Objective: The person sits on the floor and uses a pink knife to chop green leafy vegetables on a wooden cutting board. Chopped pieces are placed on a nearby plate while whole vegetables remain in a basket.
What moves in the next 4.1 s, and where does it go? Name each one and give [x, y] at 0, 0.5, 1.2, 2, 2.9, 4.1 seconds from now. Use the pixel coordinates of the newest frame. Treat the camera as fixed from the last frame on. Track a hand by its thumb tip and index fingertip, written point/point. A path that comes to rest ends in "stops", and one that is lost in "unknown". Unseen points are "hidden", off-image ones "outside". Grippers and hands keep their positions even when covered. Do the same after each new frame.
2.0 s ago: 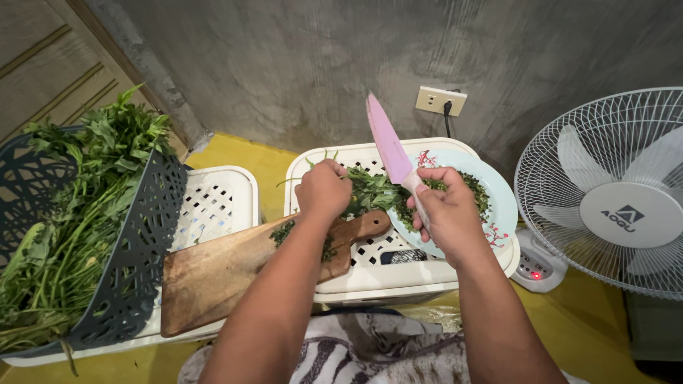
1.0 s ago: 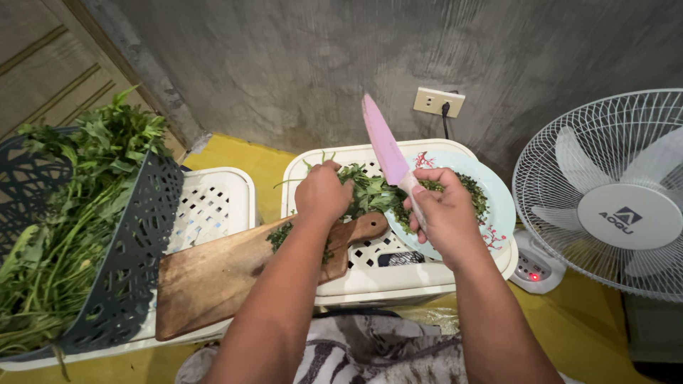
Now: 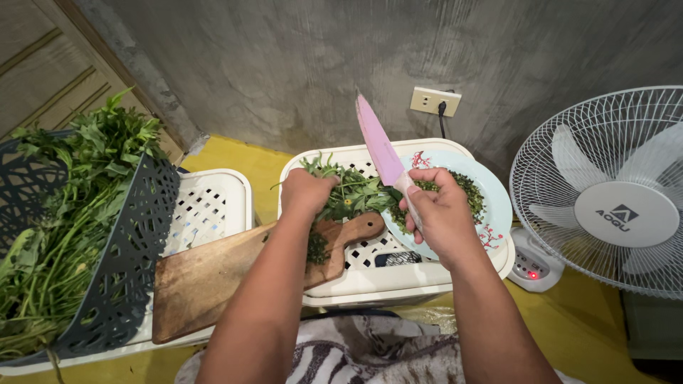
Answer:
pink knife: [385, 156] [386, 155] [387, 156] [382, 157] [296, 228] [295, 266]
handful of leafy green sprigs: [321, 170] [326, 160] [343, 160] [226, 138] [195, 224] [195, 224]
left hand: [336, 181]/[316, 186] [328, 162]/[313, 158] [355, 166]/[345, 163] [219, 151]/[208, 137] [186, 209]/[185, 176] [268, 278]/[268, 274]
right hand: [410, 190]/[409, 177] [410, 188]/[408, 178] [410, 190]/[410, 177] [402, 193]/[404, 179] [327, 262]/[326, 246] [318, 305]/[317, 276]

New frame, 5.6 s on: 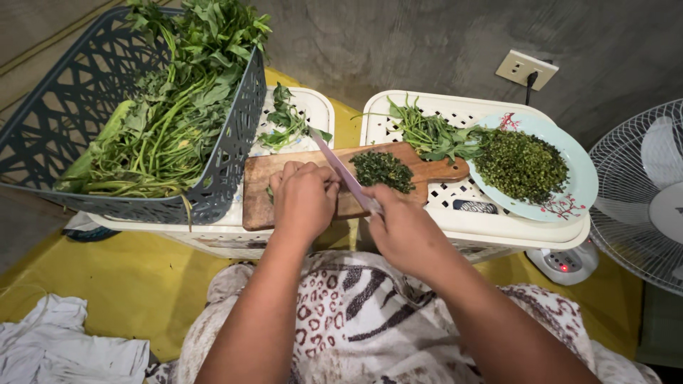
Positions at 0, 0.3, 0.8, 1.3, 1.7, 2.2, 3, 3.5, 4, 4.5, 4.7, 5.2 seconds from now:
pink knife: [346, 176] [342, 173] [361, 174] [352, 183] [339, 173] [350, 177] [350, 176] [351, 177] [350, 179] [336, 163] [340, 171] [353, 171]
right hand: [374, 215]/[365, 190] [366, 210]/[360, 187] [388, 211]/[382, 188] [384, 218]/[388, 205] [369, 215]/[370, 201] [385, 212]/[386, 197] [387, 217]/[388, 200] [387, 218]/[388, 202] [381, 216]/[381, 201] [361, 201]/[365, 186] [371, 212]/[373, 202] [383, 212]/[386, 197]

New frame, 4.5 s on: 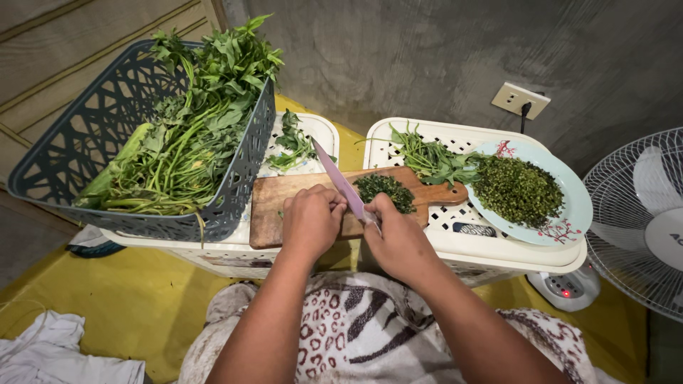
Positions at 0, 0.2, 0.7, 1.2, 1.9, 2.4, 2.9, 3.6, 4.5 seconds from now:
pink knife: [344, 186] [347, 193] [359, 194] [353, 198] [361, 194] [353, 200] [342, 187] [360, 191] [342, 183]
right hand: [367, 223]/[371, 208] [376, 234]/[378, 223] [388, 234]/[390, 219] [382, 233]/[383, 220] [389, 232]/[392, 220] [385, 239]/[385, 225] [367, 227]/[371, 215] [391, 232]/[393, 220] [367, 222]/[372, 211]

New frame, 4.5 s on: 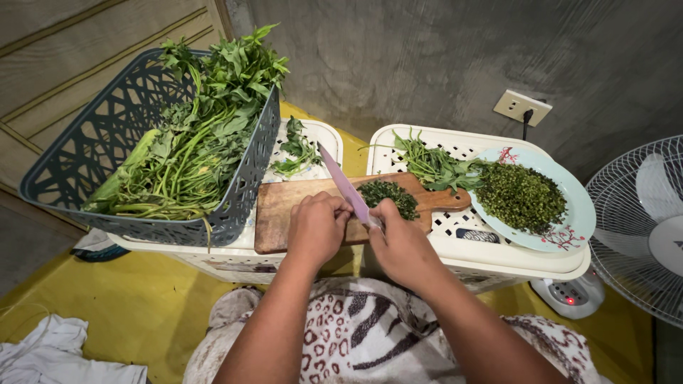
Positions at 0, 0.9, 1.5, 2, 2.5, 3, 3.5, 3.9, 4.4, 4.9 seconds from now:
pink knife: [348, 189] [362, 191] [359, 202] [349, 188] [357, 201] [362, 200] [357, 203] [348, 190] [362, 199] [359, 204]
right hand: [372, 229]/[377, 217] [386, 230]/[392, 217] [386, 239]/[386, 227] [369, 228]/[375, 216] [385, 240]/[389, 226] [394, 240]/[396, 227] [382, 235]/[384, 224] [373, 228]/[380, 217] [391, 235]/[393, 224] [387, 239]/[390, 228]

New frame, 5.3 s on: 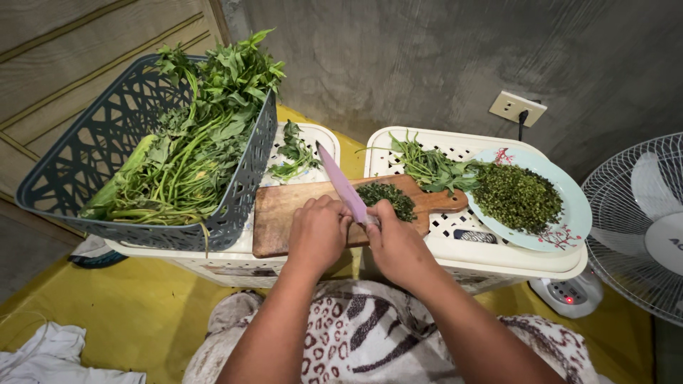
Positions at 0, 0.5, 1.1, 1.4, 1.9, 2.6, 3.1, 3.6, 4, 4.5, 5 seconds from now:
pink knife: [346, 189] [348, 196] [361, 197] [355, 204] [348, 194] [354, 201] [354, 207] [346, 197] [351, 200] [354, 193] [352, 204]
left hand: [349, 218]/[346, 216] [325, 196]/[321, 193] [350, 219]/[349, 212] stops
right hand: [364, 221]/[371, 210] [378, 241]/[376, 237] [388, 238]/[388, 221] [385, 243]/[384, 226] [372, 233]/[374, 216] [384, 240]/[386, 225] [385, 239]/[386, 227] [374, 236]/[375, 224] [381, 238]/[383, 224] [380, 232]/[381, 218] [382, 238]/[382, 226]

